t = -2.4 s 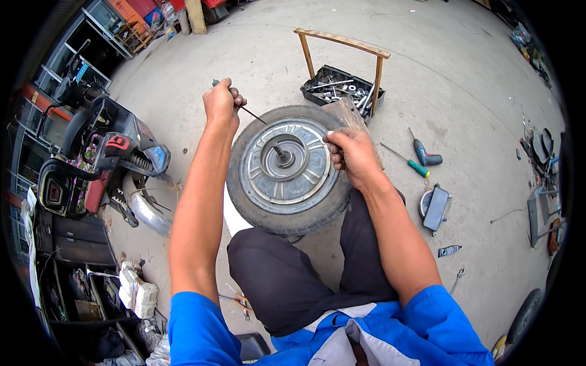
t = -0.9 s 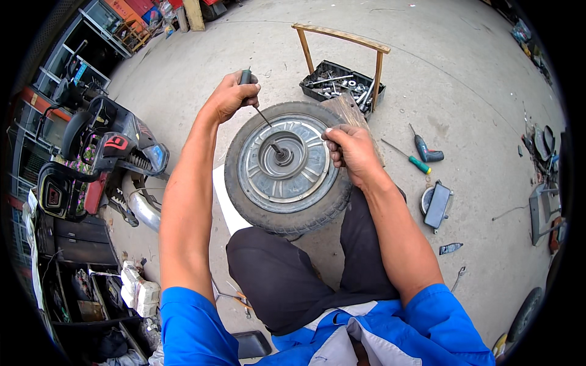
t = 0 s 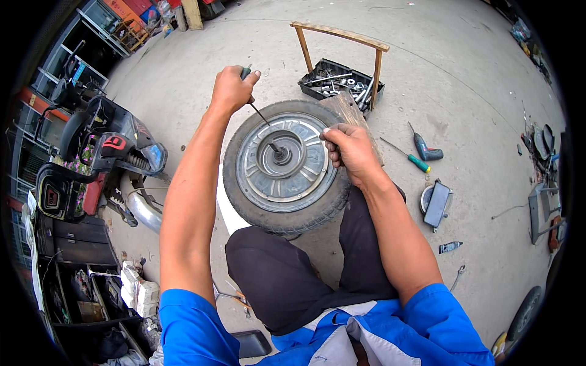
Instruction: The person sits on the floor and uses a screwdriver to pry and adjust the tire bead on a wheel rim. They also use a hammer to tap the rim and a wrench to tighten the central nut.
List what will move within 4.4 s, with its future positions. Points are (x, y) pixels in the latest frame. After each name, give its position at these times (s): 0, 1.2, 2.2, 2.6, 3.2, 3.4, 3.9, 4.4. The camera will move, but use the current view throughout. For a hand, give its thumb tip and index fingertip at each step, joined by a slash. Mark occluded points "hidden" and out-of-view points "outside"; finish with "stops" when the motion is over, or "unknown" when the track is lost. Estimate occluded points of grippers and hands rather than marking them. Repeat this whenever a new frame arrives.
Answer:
green T-handle hex screwdriver: (246, 93) (279, 88) (278, 88) (281, 88) (284, 89) (284, 89) (283, 87) (299, 98)
left hand: (257, 72)/(248, 87) (287, 61)/(286, 72) (279, 57)/(276, 70) (301, 70)/(286, 81) (304, 70)/(282, 74) (305, 72)/(284, 75) (296, 61)/(291, 75) (312, 68)/(308, 84)
right hand: (326, 131)/(324, 140) (326, 130)/(324, 139) (326, 130)/(323, 140) (326, 130)/(324, 139) (327, 131)/(325, 140) (327, 130)/(324, 139) (330, 129)/(327, 138) (349, 116)/(344, 122)

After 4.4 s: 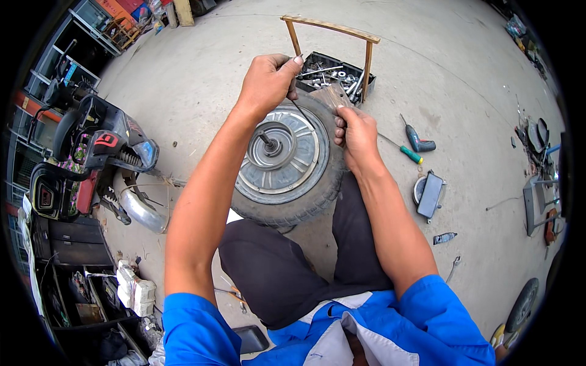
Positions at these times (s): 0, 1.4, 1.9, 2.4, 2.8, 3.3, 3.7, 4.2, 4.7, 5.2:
green T-handle hex screwdriver: (289, 90) (302, 90) (304, 94) (306, 92) (297, 81) (287, 114) (288, 115) (301, 115) (320, 126) (306, 134)
left hand: (301, 60)/(298, 76) (327, 75)/(312, 88) (323, 76)/(305, 81) (329, 80)/(307, 82) (312, 60)/(296, 70) (299, 98)/(287, 109) (299, 100)/(287, 112) (321, 101)/(311, 120) (339, 137)/(325, 117) (330, 126)/(317, 125)

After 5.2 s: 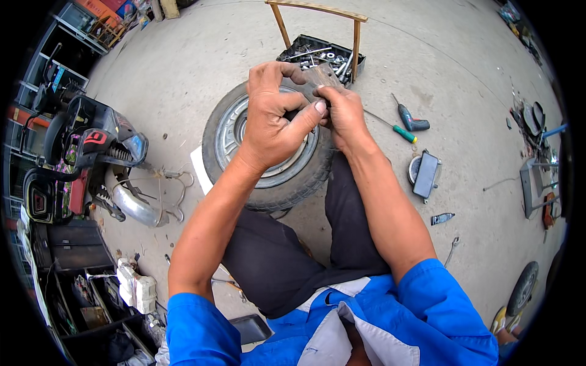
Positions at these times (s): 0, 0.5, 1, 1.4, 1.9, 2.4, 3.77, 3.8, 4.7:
green T-handle hex screwdriver: (291, 112) (278, 108) (288, 114) (255, 124) (240, 153) (246, 157) (254, 165) (254, 164) (214, 162)
left hand: (316, 102)/(303, 102) (291, 123)/(297, 87) (303, 114)/(303, 94) (265, 100)/(263, 92) (248, 137)/(239, 131) (251, 141)/(242, 133) (263, 125)/(259, 136) (263, 123)/(260, 136) (208, 119)/(209, 128)

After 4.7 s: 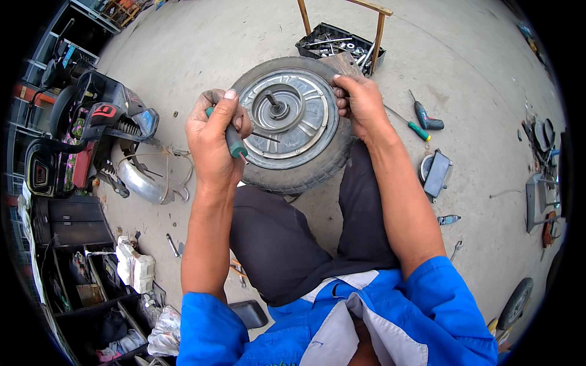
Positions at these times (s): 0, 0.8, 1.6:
green T-handle hex screwdriver: (233, 137) (221, 145) (225, 140)
left hand: (231, 92)/(229, 101) (216, 109)/(216, 119) (238, 150)/(230, 124)

